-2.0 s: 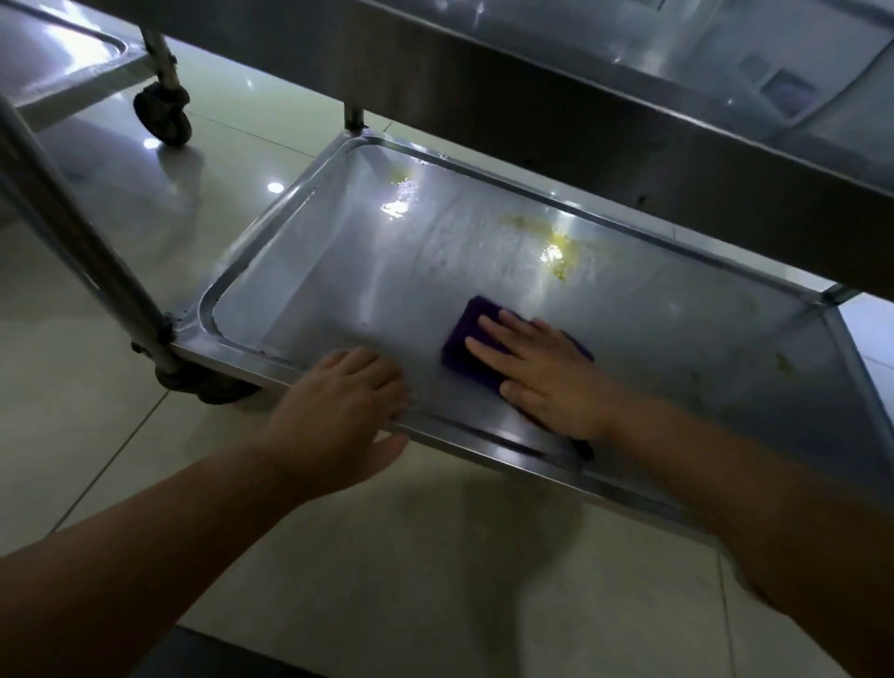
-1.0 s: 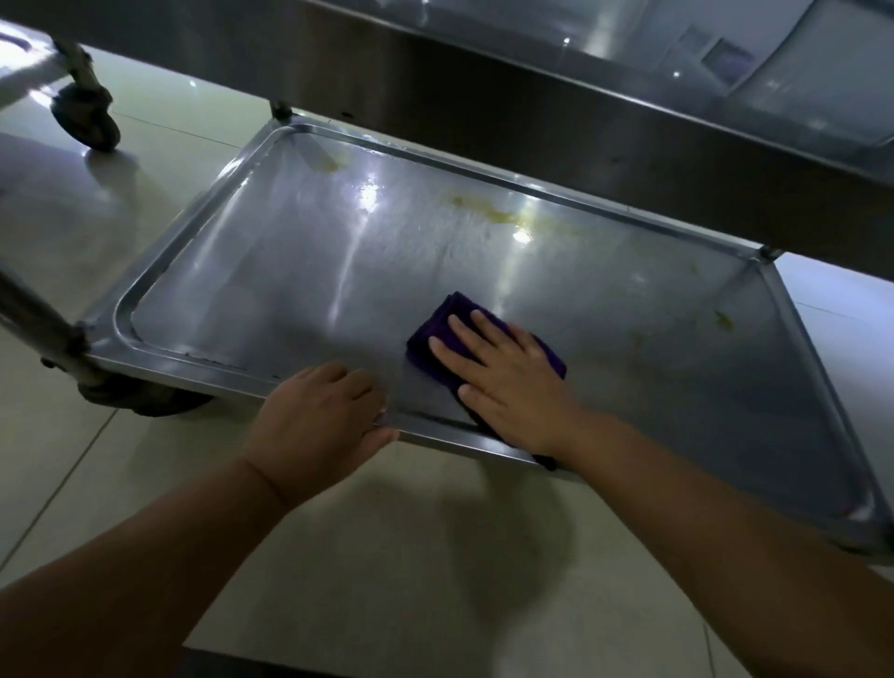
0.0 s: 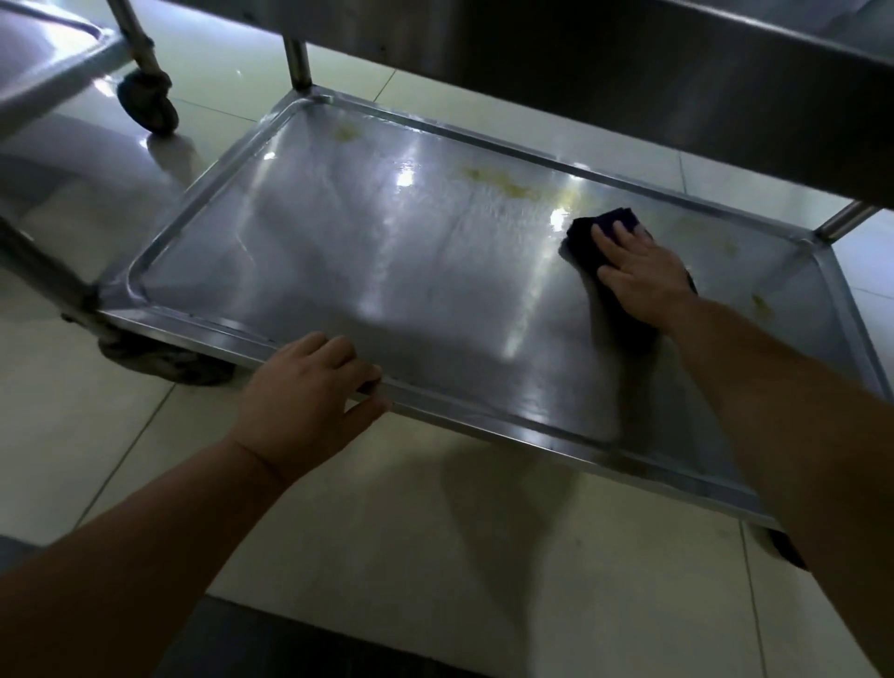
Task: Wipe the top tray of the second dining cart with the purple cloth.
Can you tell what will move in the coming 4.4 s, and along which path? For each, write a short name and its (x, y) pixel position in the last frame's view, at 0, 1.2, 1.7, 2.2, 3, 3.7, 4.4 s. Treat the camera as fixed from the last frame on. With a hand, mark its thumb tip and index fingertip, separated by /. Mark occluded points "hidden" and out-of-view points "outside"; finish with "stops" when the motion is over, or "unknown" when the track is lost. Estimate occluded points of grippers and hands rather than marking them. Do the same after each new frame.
purple cloth: (622, 261) (676, 278) (627, 391) (654, 429) (740, 289) (742, 444) (772, 299)
left hand: (384, 394)/(368, 387) (527, 432)/(500, 351) (516, 424)/(493, 336) (524, 442)/(496, 345) (668, 471)/(622, 347) (684, 487)/(622, 352) (792, 467)/(716, 347)
right hand: (603, 266)/(598, 225) (667, 283)/(660, 242) (600, 411)/(622, 353) (645, 478)/(641, 406) (718, 296)/(704, 257) (737, 479)/(695, 439) (761, 308)/(737, 274)

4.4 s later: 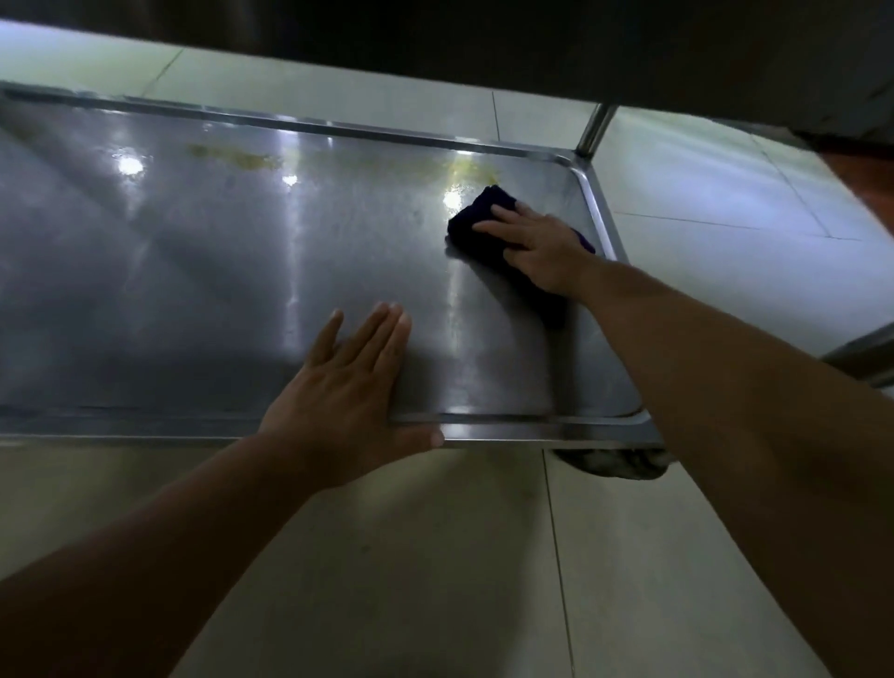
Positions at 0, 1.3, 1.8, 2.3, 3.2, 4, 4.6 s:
purple cloth: (514, 240) (567, 250) (588, 396) (595, 283) (593, 430) (589, 431) (531, 441)
left hand: (445, 432)/(406, 306) (432, 472)/(391, 332) (434, 467)/(386, 347) (433, 470)/(397, 339) (436, 478)/(397, 351) (442, 495)/(403, 360) (428, 462)/(361, 370)
right hand: (505, 251)/(477, 220) (550, 256)/(530, 224) (554, 408)/(538, 352) (556, 277)/(563, 240) (546, 459)/(579, 428) (638, 429)/(655, 368) (454, 504)/(504, 380)

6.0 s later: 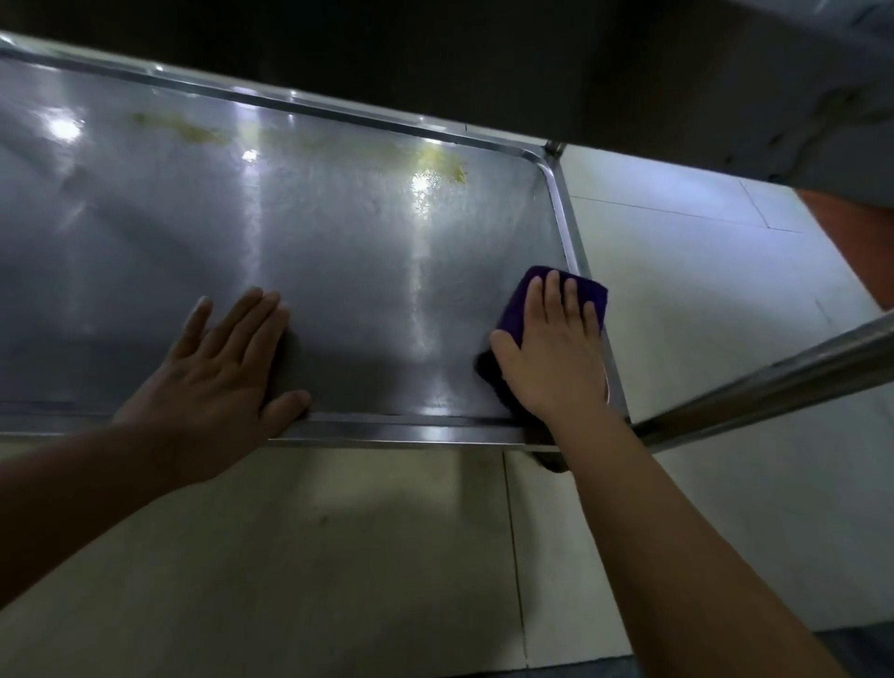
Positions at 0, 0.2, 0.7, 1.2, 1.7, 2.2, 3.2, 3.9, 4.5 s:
purple cloth: (550, 327) (424, 309) (533, 290) (358, 234) (24, 226) (407, 271) outside (469, 352) (553, 447)
left hand: (305, 381)/(268, 306) (302, 383)/(260, 304) (311, 388)/(267, 303) outside outside outside outside (99, 461)/(110, 359) (134, 448)/(138, 351)
right hand: (503, 327)/(542, 274) (380, 320)/(408, 253) (495, 295)/(516, 244) (311, 235)/(346, 189) outside (382, 265)/(394, 224) outside (432, 362)/(458, 300) (489, 514)/(547, 422)

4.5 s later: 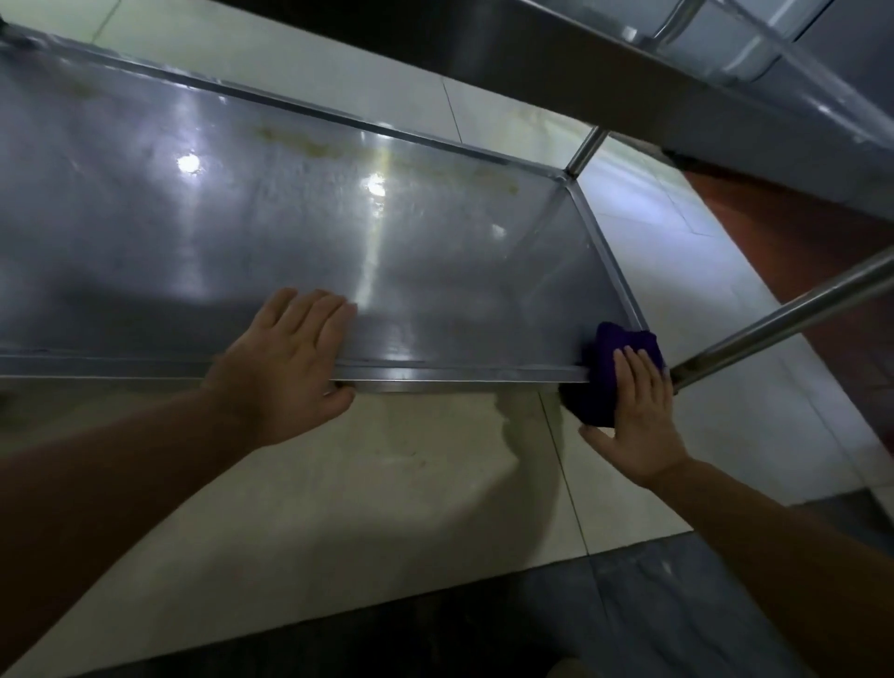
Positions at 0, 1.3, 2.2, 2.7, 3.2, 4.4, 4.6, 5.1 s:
purple cloth: (619, 372) outside (231, 324) outside (116, 233) outside (102, 167) (323, 211)
left hand: (345, 382)/(328, 313) outside outside outside outside outside outside outside
right hand: (576, 425)/(611, 357) outside (163, 367)/(243, 272) outside (61, 250)/(94, 179) outside (49, 183)/(81, 126) (265, 207)/(310, 171)

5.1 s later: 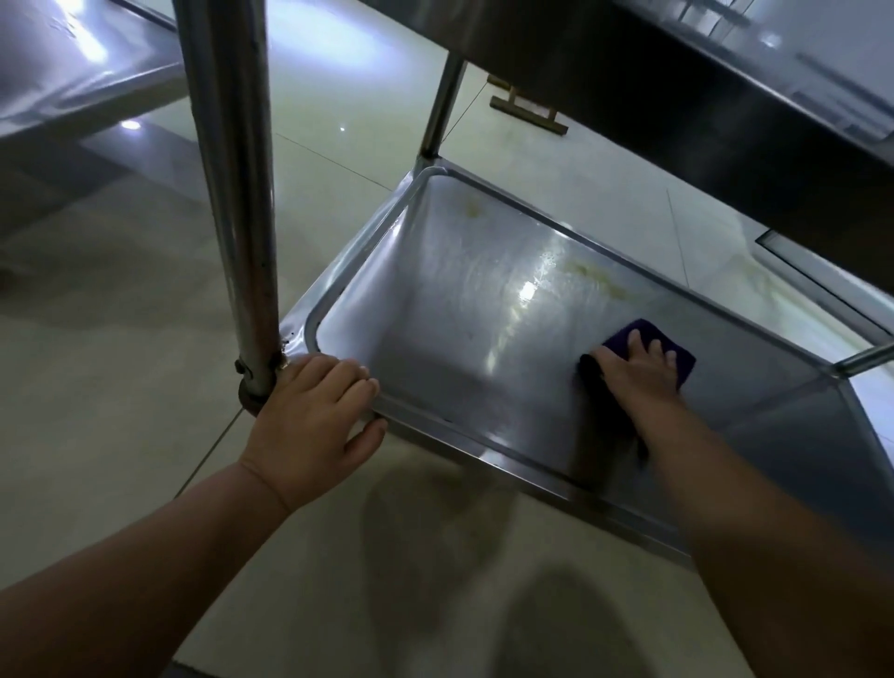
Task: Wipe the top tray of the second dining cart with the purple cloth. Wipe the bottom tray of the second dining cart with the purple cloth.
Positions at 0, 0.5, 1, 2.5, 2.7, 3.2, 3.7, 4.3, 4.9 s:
purple cloth: (638, 369) (414, 239) (353, 249) hidden hidden hidden hidden hidden outside
right hand: (593, 352)/(631, 328) (377, 252)/(397, 205) (344, 279)/(321, 225) unknown

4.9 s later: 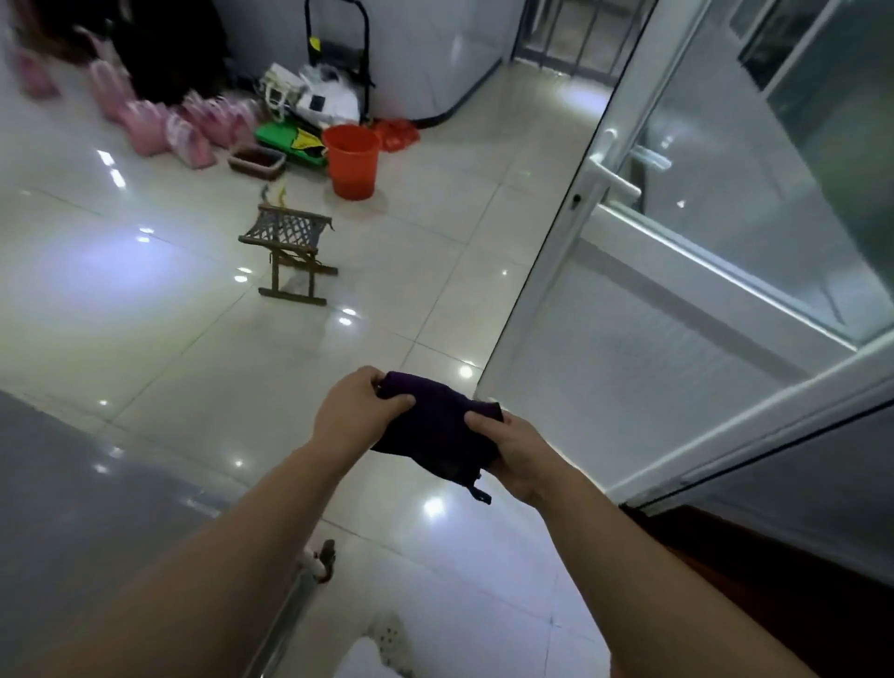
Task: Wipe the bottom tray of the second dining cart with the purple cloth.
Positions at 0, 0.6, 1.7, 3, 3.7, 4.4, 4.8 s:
purple cloth: (436, 426) (356, 252) (49, 237) (52, 452) (25, 457) (30, 464) (91, 513)
left hand: (410, 394)/(391, 387) (270, 260)/(271, 268) outside/(11, 323) (129, 473)/(129, 479) (132, 486)/(125, 494) (168, 495)/(170, 510) (177, 503)/(184, 511)
right hand: (464, 419)/(455, 414) (356, 234)/(358, 233) (39, 231)/(40, 233) (74, 440)/(52, 446) (50, 465)/(11, 476) (54, 473)/(14, 480) (120, 514)/(78, 535)

